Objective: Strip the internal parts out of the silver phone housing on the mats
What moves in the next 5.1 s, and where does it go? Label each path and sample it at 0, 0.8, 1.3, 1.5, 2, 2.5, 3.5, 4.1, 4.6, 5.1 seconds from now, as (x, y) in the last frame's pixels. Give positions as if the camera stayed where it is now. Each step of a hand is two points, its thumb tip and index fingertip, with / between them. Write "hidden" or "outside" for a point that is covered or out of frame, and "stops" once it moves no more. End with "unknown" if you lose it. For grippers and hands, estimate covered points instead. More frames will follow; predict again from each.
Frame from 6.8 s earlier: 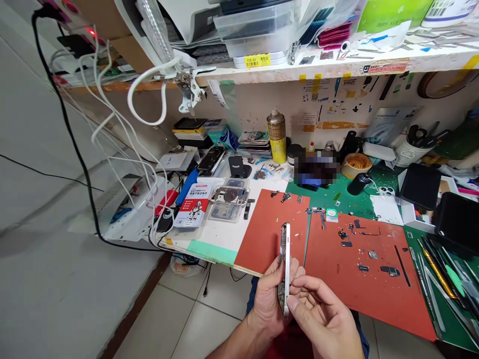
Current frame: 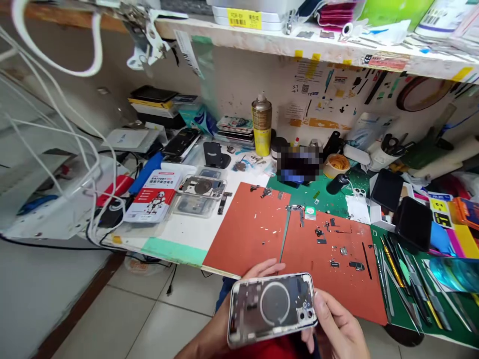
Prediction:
silver phone housing with clear back and ring: (272, 308) (215, 274) (216, 271) (217, 272) (242, 275) (254, 277) (260, 278) (258, 274) stops
left hand: (267, 295)/(278, 266) (203, 290)/(226, 248) (203, 287)/(224, 248) (208, 287)/(225, 250) (238, 289)/(249, 266) (257, 291)/(263, 270) (266, 299)/(268, 263) (264, 295)/(266, 274) (257, 287)/(261, 276) (256, 293)/(264, 274)
right hand: (314, 291)/(296, 291) (270, 225)/(266, 229) (275, 235)/(268, 232) (275, 233)/(267, 235) (282, 268)/(284, 272) (278, 276)/(274, 269) (276, 275)/(272, 265) (275, 273)/(272, 264) (275, 273)/(271, 282) (274, 273)/(268, 280)

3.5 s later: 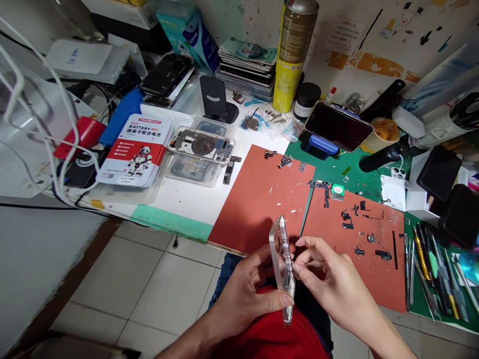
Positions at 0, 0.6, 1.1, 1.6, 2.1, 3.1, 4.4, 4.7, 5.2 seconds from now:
silver phone housing with clear back and ring: (283, 268) (282, 265) (274, 262) (275, 262) (274, 259) (276, 260) stops
left hand: (294, 299)/(291, 249) (293, 295)/(291, 265) (279, 278)/(281, 262) (280, 288)/(284, 260) (272, 280)/(282, 260) (282, 274)/(284, 261) (286, 290)/(289, 255) (283, 282)/(287, 257) (285, 273)/(286, 261)
right hand: (299, 263)/(293, 251) (298, 260)/(293, 250) (299, 261)/(292, 269) (297, 262)/(288, 267) (295, 258)/(292, 266) (293, 262)/(291, 270) (296, 264)/(289, 264) (297, 257)/(293, 262) (294, 261)/(293, 265)

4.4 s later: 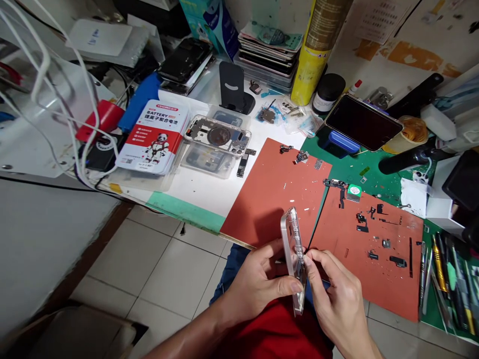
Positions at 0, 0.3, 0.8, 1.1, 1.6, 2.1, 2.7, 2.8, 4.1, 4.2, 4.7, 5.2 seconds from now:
silver phone housing with clear back and ring: (294, 260) (293, 259) (293, 257) (292, 257) (293, 256) (293, 256) (293, 256) (293, 256) (289, 257) (282, 262) (257, 252) (260, 252)
left hand: (303, 289)/(303, 253) (300, 281)/(301, 255) (301, 272)/(301, 259) (301, 272)/(302, 259) (300, 272)/(300, 262) (299, 270)/(299, 260) (296, 270)/(296, 263) (296, 271)/(295, 264) (292, 277)/(296, 259) (282, 281)/(289, 250) (254, 274)/(264, 240) (257, 273)/(268, 241)
right hand: (309, 263)/(302, 261) (311, 256)/(305, 260) (308, 260)/(305, 263) (307, 260)/(306, 270) (307, 260)/(305, 271) (306, 260)/(304, 272) (305, 260)/(304, 274) (305, 259)/(304, 272) (308, 258)/(307, 271) (315, 248)/(312, 256) (303, 208)/(294, 206) (300, 200)/(294, 205)

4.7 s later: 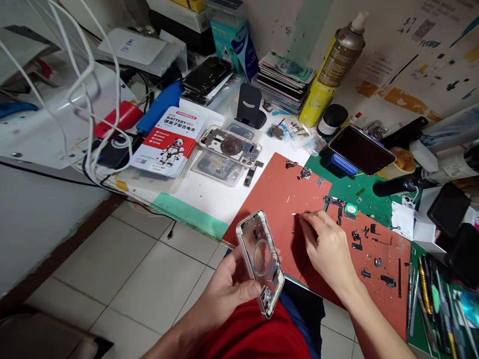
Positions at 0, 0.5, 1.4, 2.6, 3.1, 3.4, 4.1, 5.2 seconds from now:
silver phone housing with clear back and ring: (260, 262) (264, 262) (275, 263) (280, 262) (278, 261) (278, 261) (276, 258) (280, 261)
left hand: (258, 284)/(267, 251) (263, 283)/(272, 252) (280, 286)/(281, 256) (288, 288)/(285, 241) (286, 284)/(283, 244) (287, 284)/(283, 239) (280, 278)/(280, 247) (285, 277)/(284, 237)
right hand: (305, 222)/(296, 219) (303, 215)/(296, 218) (300, 259)/(300, 243) (297, 252)/(298, 240) (296, 256)/(290, 257) (295, 255)/(288, 257) (291, 251)/(288, 258) (292, 257)/(288, 264)

